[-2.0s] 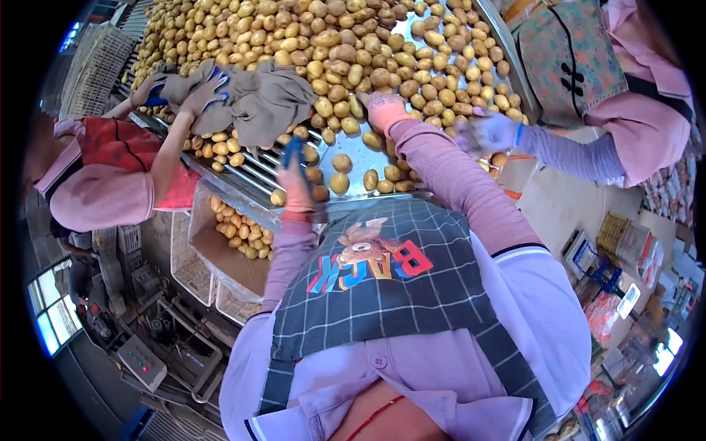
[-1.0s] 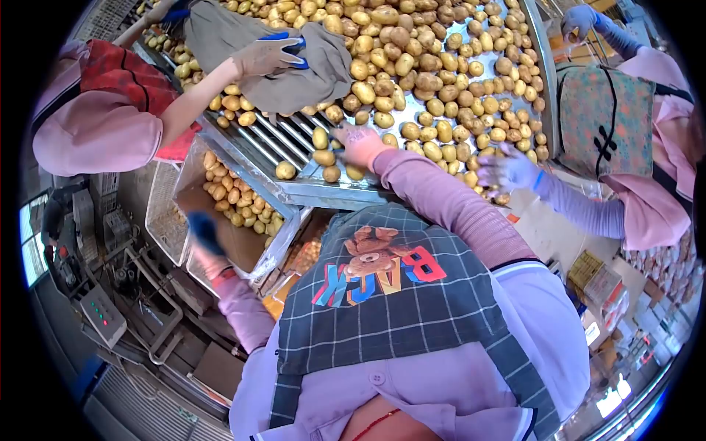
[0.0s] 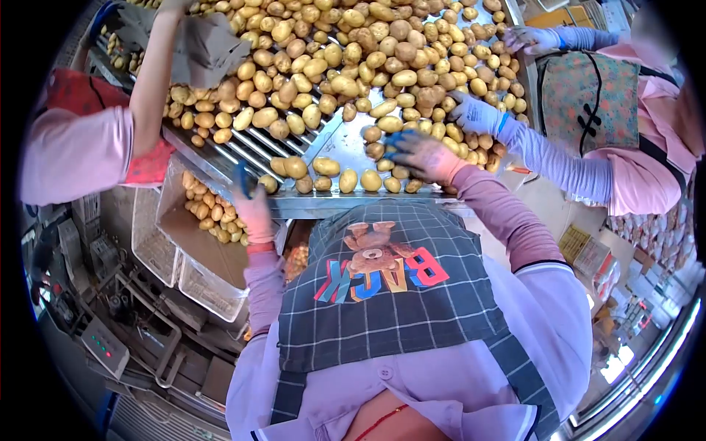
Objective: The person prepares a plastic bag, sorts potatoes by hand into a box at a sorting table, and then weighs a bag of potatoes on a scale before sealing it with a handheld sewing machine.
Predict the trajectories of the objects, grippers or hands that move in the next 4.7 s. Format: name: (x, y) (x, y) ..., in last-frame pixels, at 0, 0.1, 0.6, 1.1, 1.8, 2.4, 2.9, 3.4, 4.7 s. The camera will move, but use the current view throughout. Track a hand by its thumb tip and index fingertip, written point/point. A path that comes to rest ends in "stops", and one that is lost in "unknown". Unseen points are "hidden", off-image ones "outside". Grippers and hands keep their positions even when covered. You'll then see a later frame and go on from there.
small round potato: (363, 105) (363, 105) (347, 124) (398, 122) hidden hidden hidden hidden hidden
left hand: (264, 185)/(248, 164) (246, 184)/(227, 164) (326, 158)/(316, 142) (378, 132)/(370, 127) (297, 340)/(301, 338) (230, 273)/(212, 289) (306, 123)/(276, 102) (277, 145)/(277, 132) (298, 138)/(279, 117)
right hand: (408, 164)/(392, 155) (416, 146)/(400, 137) (342, 135)/(343, 115) (390, 124)/(394, 108) (302, 158)/(302, 137) (337, 208)/(314, 193) (423, 170)/(423, 146) (324, 147)/(327, 127) (386, 140)/(378, 129)

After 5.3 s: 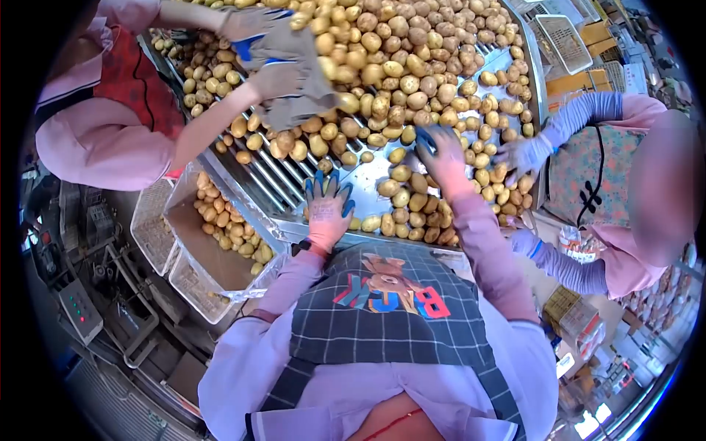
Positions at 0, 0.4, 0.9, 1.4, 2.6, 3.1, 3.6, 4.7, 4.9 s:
handful of small potatoes: hidden hidden hidden hidden (367, 201) (358, 207) (350, 211) hidden hidden
left hand: (351, 205)/(345, 186) (332, 193)/(323, 175) (377, 143)/(380, 136) (363, 194)/(357, 183) (355, 177)/(375, 176) (353, 136)/(353, 134) (356, 209)/(363, 186) (241, 324)/(239, 331) (226, 250)/(207, 246)
right hand: (419, 143)/(423, 130) (447, 128)/(445, 115) (374, 214)/(369, 203) (342, 152)/(338, 145) (400, 122)/(406, 107) (426, 154)/(424, 142) (386, 217)/(390, 195) (290, 169)/(287, 142) (342, 212)/(331, 184)

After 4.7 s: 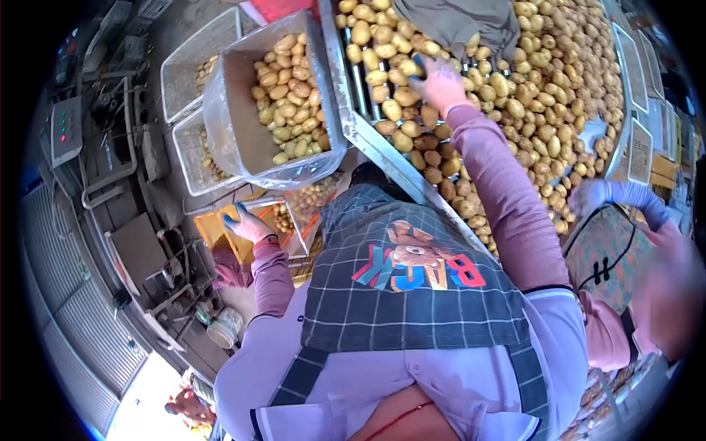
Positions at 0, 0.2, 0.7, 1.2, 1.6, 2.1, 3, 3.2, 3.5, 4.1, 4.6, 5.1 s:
small yellow potato: hidden hidden hidden (314, 88) (222, 164) hidden hidden hidden hidden hidden hidden hidden
left hand: (239, 206)/(230, 213) (301, 113)/(280, 96) (411, 80)/(406, 59) (314, 78)/(320, 86) (233, 159)/(220, 169) (436, 181)/(457, 139) unknown
right hand: (409, 82)/(421, 59) (429, 151)/(438, 121) (478, 204)/(486, 188) (472, 181)/(477, 165) (472, 142)/(489, 127) (483, 222)/(494, 209) unknown

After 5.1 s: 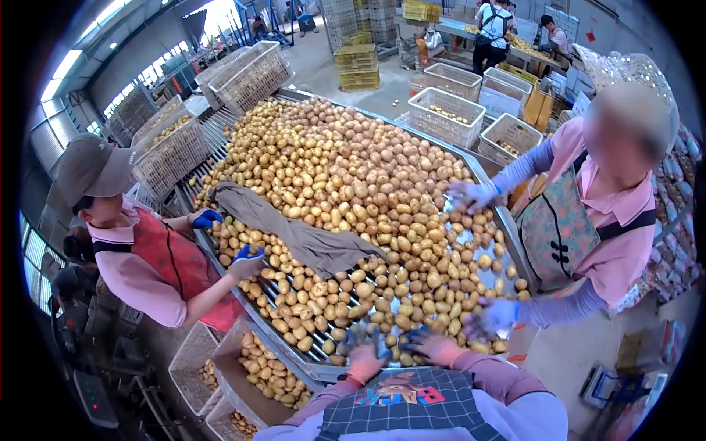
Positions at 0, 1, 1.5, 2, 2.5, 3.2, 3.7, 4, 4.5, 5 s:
handful of small potatoes: hidden hidden hidden hidden (341, 362) (349, 361) (356, 360) (360, 359) (361, 349) (362, 338)
left hand: (388, 355)/(374, 340) (350, 329)/(334, 310) (368, 341)/(365, 329) (376, 340)/(387, 334) (343, 352)/(342, 339) (316, 355)/(312, 344) (356, 337)/(357, 328) (358, 338)/(370, 334) (335, 307)/(332, 296) (358, 324)/(369, 319)
right hand: (419, 357)/(408, 347) (440, 320)/(435, 305) (457, 343)/(454, 334) (426, 306)/(431, 297) (405, 331)/(400, 319) (385, 292)/(376, 281) (401, 302)/(398, 292) (376, 324)/(378, 311) (382, 317)/(383, 304) (413, 344)/(414, 327)

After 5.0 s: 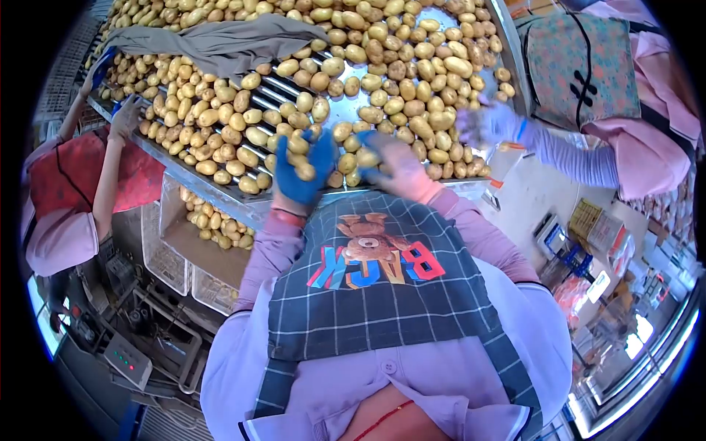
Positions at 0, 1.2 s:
handful of small potatoes: (300, 159) (284, 260)
left hand: (291, 140)/(307, 128) (265, 261)/(273, 250)
right hand: (373, 163)/(374, 136) (285, 256)/(263, 249)

